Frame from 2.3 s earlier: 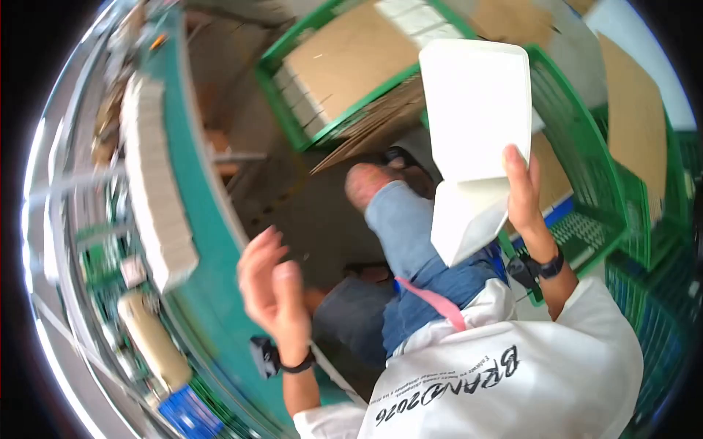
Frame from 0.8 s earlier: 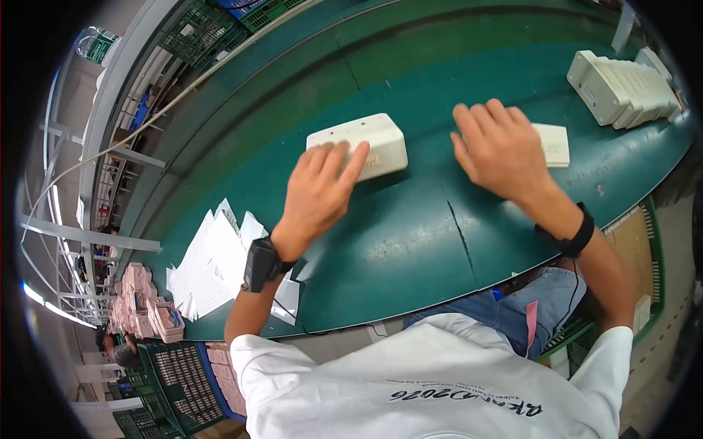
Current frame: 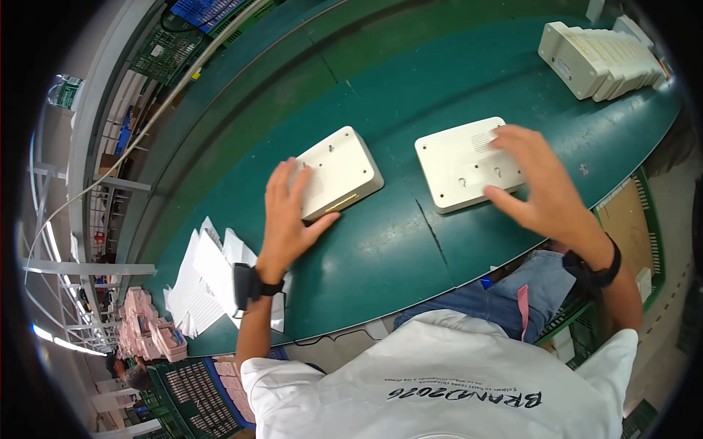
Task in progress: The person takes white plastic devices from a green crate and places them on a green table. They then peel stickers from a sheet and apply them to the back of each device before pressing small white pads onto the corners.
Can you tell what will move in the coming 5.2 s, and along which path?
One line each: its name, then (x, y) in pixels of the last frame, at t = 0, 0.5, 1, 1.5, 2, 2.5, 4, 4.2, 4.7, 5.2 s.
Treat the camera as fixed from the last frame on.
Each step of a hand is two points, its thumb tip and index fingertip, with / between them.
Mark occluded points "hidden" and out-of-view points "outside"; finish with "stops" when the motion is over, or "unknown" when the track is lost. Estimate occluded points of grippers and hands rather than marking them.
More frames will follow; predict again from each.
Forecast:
white plastic device: (335, 173) (333, 156) (299, 143) (343, 131) (298, 117) hidden hidden hidden (273, 107) (273, 107)
white plastic device: (467, 165) (409, 115) (401, 103) (426, 91) (377, 84) hidden hidden hidden (338, 60) (338, 60)
white plastic device: hidden hidden hidden hidden hidden hidden hidden hidden (590, 357) (430, 181)
white plastic device: hidden hidden hidden hidden hidden hidden hidden hidden (541, 361) (596, 157)
left hand: (328, 211)/(308, 168) (329, 199)/(291, 144) (317, 193)/(272, 159) (359, 178)/(352, 142) (363, 115)/(338, 73) (383, 53)/(368, 27) (533, 57)/(514, 40) (533, 60)/(516, 41) (565, 124)/(569, 106) (330, 105)/(365, 85)
right hand: (495, 191)/(494, 154) (444, 135)/(444, 89) (433, 121)/(436, 79) (460, 105)/(464, 71) (457, 102)/(454, 68) (534, 358)/(533, 354) (547, 315)/(529, 314) (554, 311)/(537, 313) (572, 370)/(562, 370) (510, 199)/(511, 169)

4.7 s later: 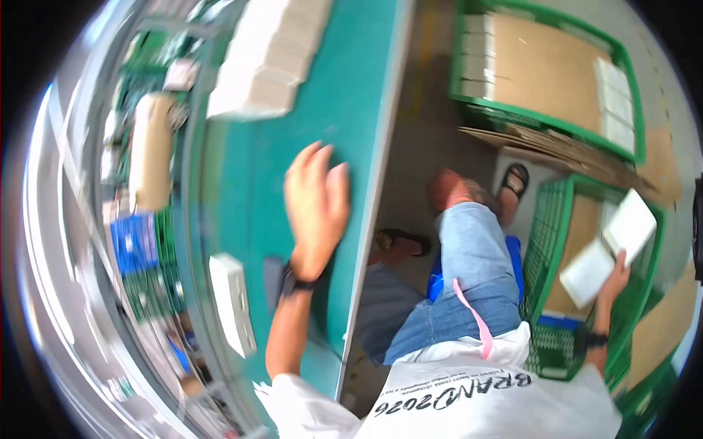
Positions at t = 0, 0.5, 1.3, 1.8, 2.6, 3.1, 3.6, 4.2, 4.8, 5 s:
white plastic device: (629, 225) (280, 364) (267, 349) (253, 354) hidden hidden hidden (255, 349) stops
white plastic device: (588, 272) (299, 307) (262, 324) (251, 299) hidden hidden hidden (243, 309) stops
white plastic device: hidden hidden hidden hidden (594, 241) (591, 253) (503, 232) (220, 276) (229, 213) (231, 218)
white plastic device: (608, 215) (608, 215) (608, 215) (608, 215) (608, 215) (608, 215) (600, 224) (602, 214) (637, 265) (548, 241)
left hand: (340, 171)/(326, 152) (232, 363)/(235, 327) (297, 361)/(265, 350) (277, 313)/(249, 305) (505, 225)/(509, 199) (594, 258)/(588, 227) (496, 268)/(468, 235) (231, 298)/(206, 287) (245, 227)/(219, 209) (232, 213)/(219, 196)
right hand: (623, 251)/(617, 255) (324, 331)/(297, 332) (299, 317)/(265, 309) (329, 297)/(313, 286) (586, 242)/(577, 253) (594, 269)/(585, 259) (586, 232)/(598, 221) (606, 224)/(606, 221) (636, 296)/(639, 281) (561, 300)/(583, 243)

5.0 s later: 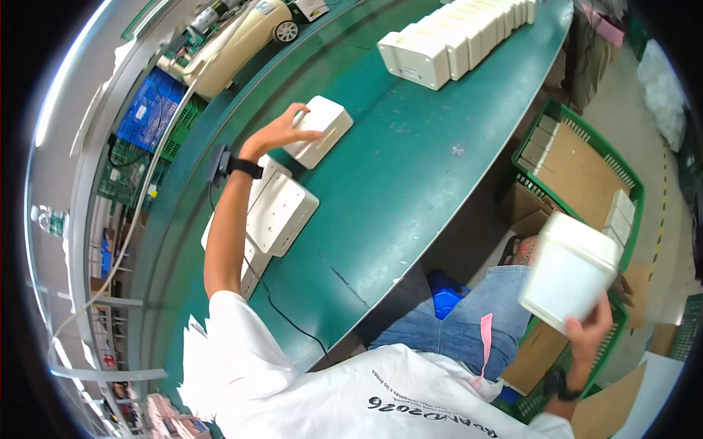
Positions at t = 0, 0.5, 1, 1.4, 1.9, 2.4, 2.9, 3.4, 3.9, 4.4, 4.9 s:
white plastic device: (319, 132) (321, 133) (310, 127) (309, 124) hidden hidden hidden (305, 124) (305, 124) (305, 124) hidden
white plastic device: (570, 273) (380, 164) (338, 151) (338, 155) hidden hidden hidden (327, 154) (327, 154) (327, 154) hidden
cardboard sheet with warning label: (538, 353) (538, 353) (538, 353) (538, 353) (538, 353) (541, 338) (583, 372) (598, 339) (593, 365) (608, 325) (577, 249)
left hand: (321, 129)/(307, 110) (319, 121)/(305, 113) (304, 125)/(287, 124) (336, 160)/(341, 139) (369, 188)/(382, 134) (348, 186)/(379, 130) (385, 186)/(409, 137) (425, 197)/(440, 156) (435, 201)/(449, 163) (439, 204)/(451, 166) (433, 201)/(450, 165)
right hand: (568, 320)/(590, 284) (424, 179)/(396, 158) (386, 156)/(359, 146) (427, 208)/(425, 190) (457, 374)/(457, 372) (478, 359)/(475, 357) (512, 408)/(512, 402) (557, 434)/(561, 419) outside (617, 376)/(616, 365) (601, 286)/(593, 282)

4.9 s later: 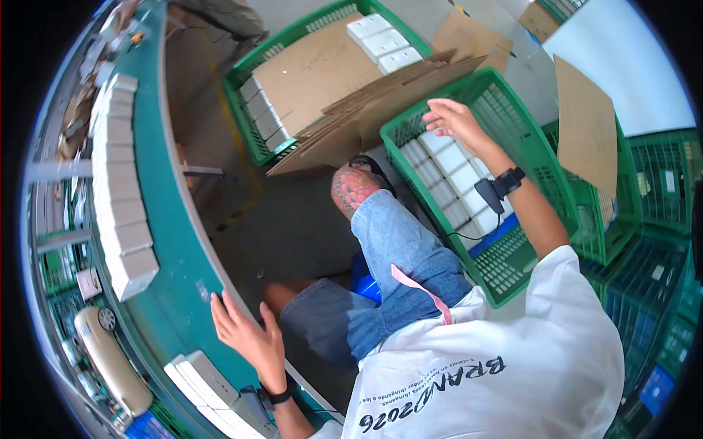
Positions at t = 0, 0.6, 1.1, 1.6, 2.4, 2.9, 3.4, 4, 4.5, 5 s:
white plastic device: hidden (449, 219) (449, 219) hidden hidden (440, 215) (459, 217) (385, 239) (340, 340) (301, 427)
white plastic device: hidden (460, 250) (459, 244) (448, 223) (448, 214) (425, 183) (419, 169) (417, 166) (437, 151) (460, 135)
left hand: (258, 307)/(224, 290) (234, 338)/(196, 315) (225, 338)/(184, 320) (220, 352)/(182, 323) (219, 351)/(182, 323) (224, 350)/(188, 318) (362, 249)/(339, 219) (402, 257)/(367, 250) (369, 356)/(331, 359) outside
right hand: (435, 106)/(428, 109) (468, 255)/(470, 263) (462, 243)/(466, 249) (453, 225)/(453, 229) (452, 215)/(452, 225) (440, 209)/(458, 224) (461, 217)/(464, 223) (412, 174)/(426, 177) (424, 155)/(421, 163) (463, 138)/(466, 138)

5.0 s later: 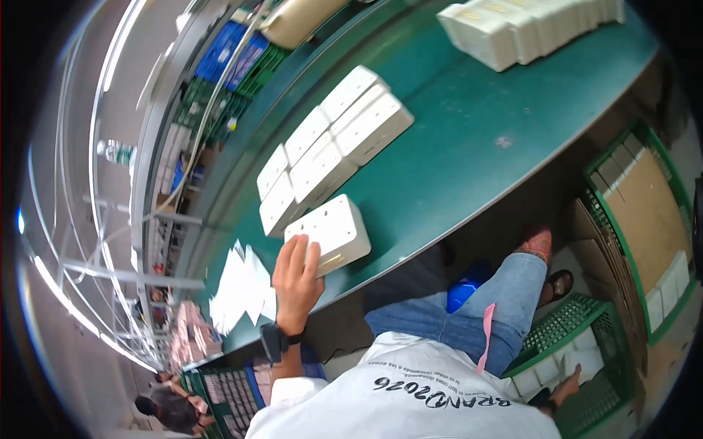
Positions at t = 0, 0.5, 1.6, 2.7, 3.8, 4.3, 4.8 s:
white plastic device: (327, 234) (303, 259) (289, 265) hidden hidden (292, 252) (292, 252)
white plastic device: (582, 362) (447, 294) (337, 219) hidden hidden (338, 213) (338, 213)
white plastic device: hidden hidden hidden (516, 336) hidden (546, 374) (500, 209)
left hand: (309, 266)/(309, 239) (304, 290)/(296, 267) (345, 271)/(319, 245) (424, 185)/(421, 153) (443, 215)/(448, 179) (452, 240)/(461, 206) (392, 288)/(392, 277)
right hand: (579, 366)/(577, 367) (480, 320)/(491, 302) (375, 240)/(362, 212) (520, 343)/(513, 345) (533, 349)/(522, 348) (550, 371)/(552, 383) (489, 257)/(489, 230)

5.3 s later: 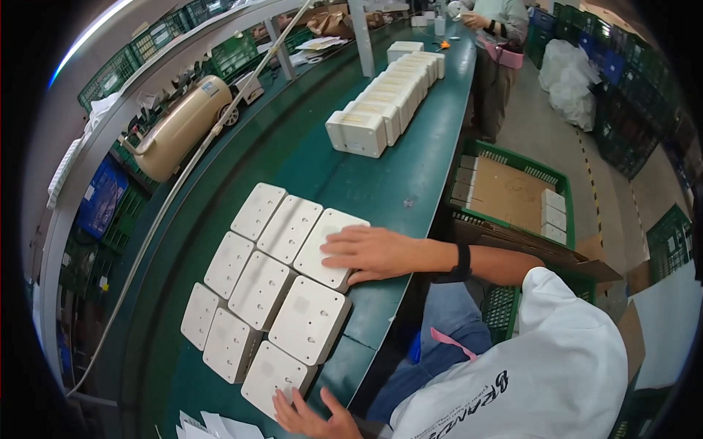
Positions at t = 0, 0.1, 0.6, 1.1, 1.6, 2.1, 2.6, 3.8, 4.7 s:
white plastic device: (331, 248) (331, 250) (339, 256) (337, 235) (341, 225) (346, 216) (349, 205) (346, 212) (321, 264)
glossy sheet of printed stickers: outside outside outside outside outside outside outside outside (343, 424)
left hand: (319, 387)/(292, 387) (322, 373)/(287, 371) (326, 354)/(286, 348) (319, 344)/(284, 338) outside outside outside outside outside
right hand: (354, 278)/(329, 257) (357, 271)/(338, 235) (364, 266)/(345, 218) (355, 232)/(337, 199) (290, 196)/(281, 184) (344, 187)/(338, 185) (358, 178)/(351, 178) (356, 181)/(349, 183) (375, 401)/(372, 408)

